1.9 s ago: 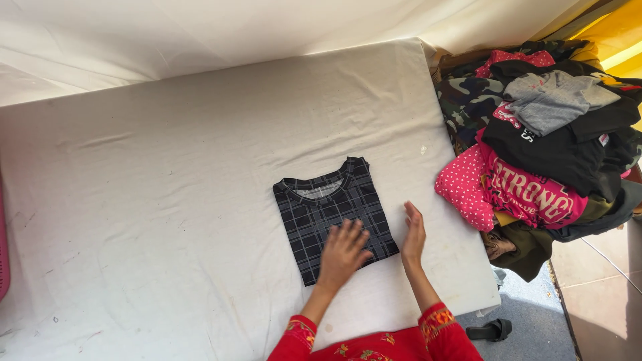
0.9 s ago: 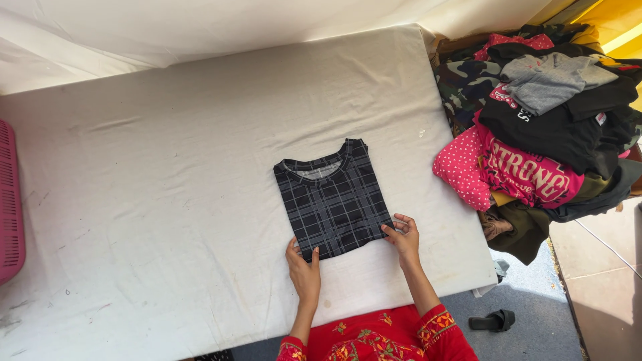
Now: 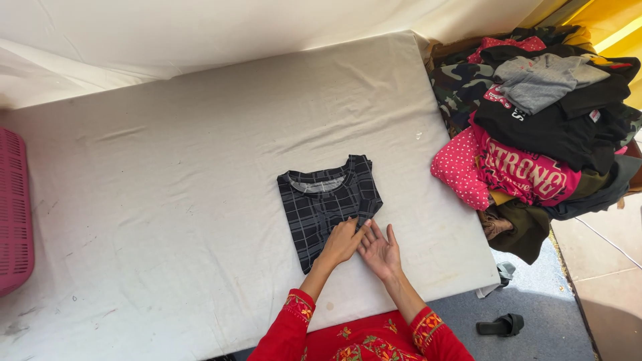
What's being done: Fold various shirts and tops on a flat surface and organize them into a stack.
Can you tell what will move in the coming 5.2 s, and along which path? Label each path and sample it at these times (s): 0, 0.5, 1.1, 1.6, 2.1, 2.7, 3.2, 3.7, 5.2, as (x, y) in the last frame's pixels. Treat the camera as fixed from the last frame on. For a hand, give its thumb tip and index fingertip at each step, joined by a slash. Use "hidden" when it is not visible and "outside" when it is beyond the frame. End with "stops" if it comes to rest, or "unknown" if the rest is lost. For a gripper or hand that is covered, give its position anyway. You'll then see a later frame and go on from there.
black plaid t-shirt: (330, 212) (349, 221) (359, 175) (382, 74) (378, 86) stops
gray t-shirt: (546, 80) (546, 80) (546, 80) (546, 80) (546, 80) (546, 80) (546, 80) (532, 85) (303, 169)
left hand: (368, 223)/(362, 231) (380, 254)/(361, 225) (343, 190)/(335, 182) (359, 94)/(335, 81) (359, 132)/(322, 122) (341, 303)/(330, 274) (317, 237)/(301, 218) (314, 246)/(303, 230) (224, 293)/(202, 261)
right hand: (389, 223)/(369, 219) (384, 208)/(368, 202) (405, 151)/(386, 145) (425, 92)/(406, 87) (426, 121)/(431, 124) (336, 274)/(336, 249) (484, 153)/(494, 139) (497, 104)/(507, 98) (460, 176)/(453, 175)

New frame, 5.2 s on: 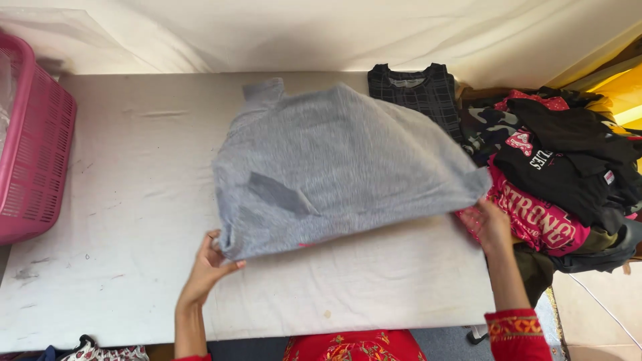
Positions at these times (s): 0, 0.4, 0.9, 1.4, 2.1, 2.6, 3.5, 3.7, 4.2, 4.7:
gray t-shirt: (336, 165) (342, 205) (342, 209) (335, 181) (331, 272) (326, 168) (347, 206) (348, 212) (352, 226) (340, 220)
left hand: (245, 265)/(229, 231) (257, 251)/(256, 248) (297, 291)/(293, 286) (222, 206)/(195, 181) (220, 328)/(211, 332) (225, 135)/(220, 132) (250, 291)/(258, 275) (252, 307)/(259, 290) (269, 330)/(272, 311) (257, 170)/(254, 165)
right hand: (483, 199)/(475, 198) (443, 247)/(442, 243) (364, 261)/(355, 238) (479, 164)/(459, 143) (457, 317)/(454, 311) (461, 152)/(457, 140) (448, 272)/(444, 260) (454, 284)/(449, 269) (463, 298)/(457, 279) (438, 169)/(439, 160)

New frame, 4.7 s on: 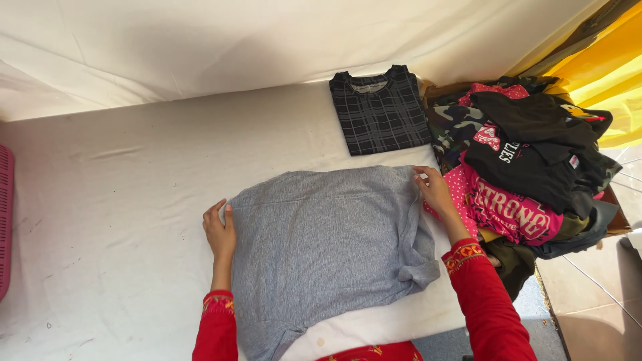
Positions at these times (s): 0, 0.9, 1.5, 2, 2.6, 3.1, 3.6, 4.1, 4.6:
gray t-shirt: (326, 244) (307, 202) (315, 216) (322, 224) (325, 234) stops
left hand: (231, 207)/(226, 201) (318, 247)/(310, 224) (275, 320)/(231, 314) (235, 328)/(232, 330) (258, 350)/(227, 336) outside/(240, 352) (244, 356)/(228, 356) outside/(252, 353) (244, 331)/(244, 320)
right hand: (415, 176)/(414, 166) (357, 221)/(337, 204) (425, 243)/(421, 237) (440, 282)/(433, 266) (427, 294)/(438, 286) (450, 285)/(459, 286) (453, 279)/(459, 290) (446, 301)/(440, 283) (447, 291)/(441, 280)

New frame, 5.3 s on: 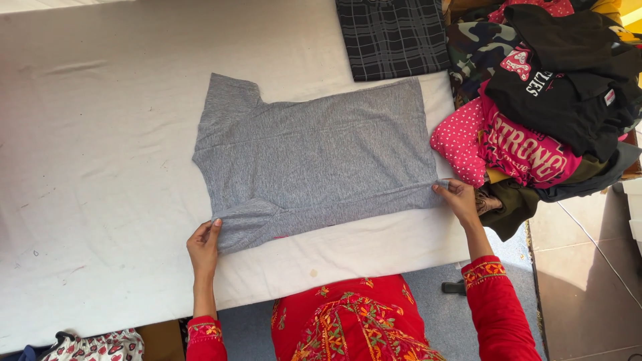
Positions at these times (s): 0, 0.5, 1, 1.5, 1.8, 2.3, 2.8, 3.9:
gray t-shirt: (319, 163) (324, 167) (319, 176) (328, 177) (325, 173) (318, 168) stops
left hand: (219, 222)/(219, 222) (236, 258)/(216, 247) (229, 268)/(205, 262) (256, 219)/(241, 203) (253, 216)/(248, 213) (325, 246)/(318, 219) (246, 214)/(240, 200) (236, 247)/(225, 230)
right hand: (436, 187)/(434, 183) (444, 204)/(450, 194) (439, 203)/(448, 196) (434, 206)/(427, 189) (432, 207)/(437, 197) (322, 262)/(320, 228) (434, 194)/(434, 174) (417, 206)/(429, 185)

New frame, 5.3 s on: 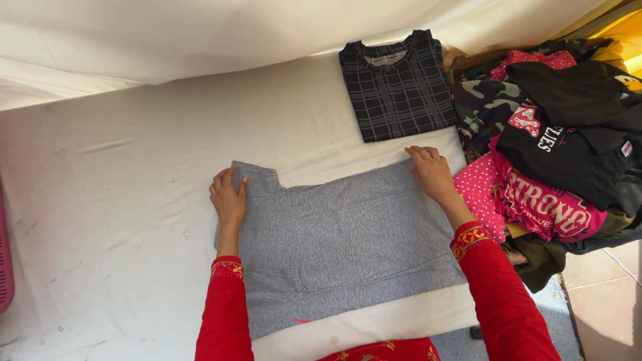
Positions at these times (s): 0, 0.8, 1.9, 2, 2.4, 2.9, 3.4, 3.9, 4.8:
gray t-shirt: (341, 249) (340, 260) (343, 266) stops
left hand: (246, 178)/(234, 167) (241, 245)/(238, 236) (217, 257)/(216, 244) (219, 245)/(219, 229) (205, 246)/(203, 235) (266, 256)/(247, 235) (287, 262)/(270, 240) (282, 276)/(276, 262) (275, 300)/(271, 282)
right hand: (411, 167)/(408, 148) (427, 197)/(426, 191) (419, 211)/(419, 200) (400, 209)/(405, 191) (400, 200)/(416, 181) (404, 205)/(417, 185) (359, 224)/(372, 199) (407, 213)/(426, 194) (302, 296)/(296, 280)

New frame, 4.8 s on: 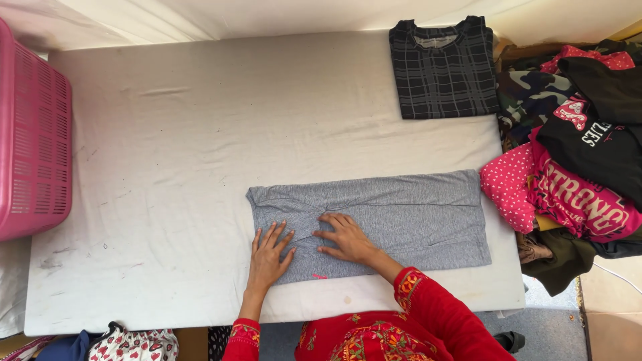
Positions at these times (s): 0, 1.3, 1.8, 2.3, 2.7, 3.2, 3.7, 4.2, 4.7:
gray t-shirt: (369, 225) (360, 226) (358, 229) (363, 234) (369, 235) (381, 234) (383, 229) (384, 243) (386, 246)
left hand: (294, 250)/(293, 233) (475, 273)/(473, 253) (447, 256)/(436, 250) (481, 282)/(470, 266) (481, 277)/(471, 263) (503, 289)/(496, 270) (304, 251)/(287, 247) (289, 290)/(258, 287) (285, 226)/(277, 219)
right hand: (321, 249)/(316, 234) (454, 188)/(458, 166) (427, 178)/(432, 169) (442, 185)/(446, 172) (460, 188)/(466, 176) (470, 189)/(478, 177) (453, 240)/(470, 218) (456, 238)/(473, 218) (479, 198)/(476, 185)

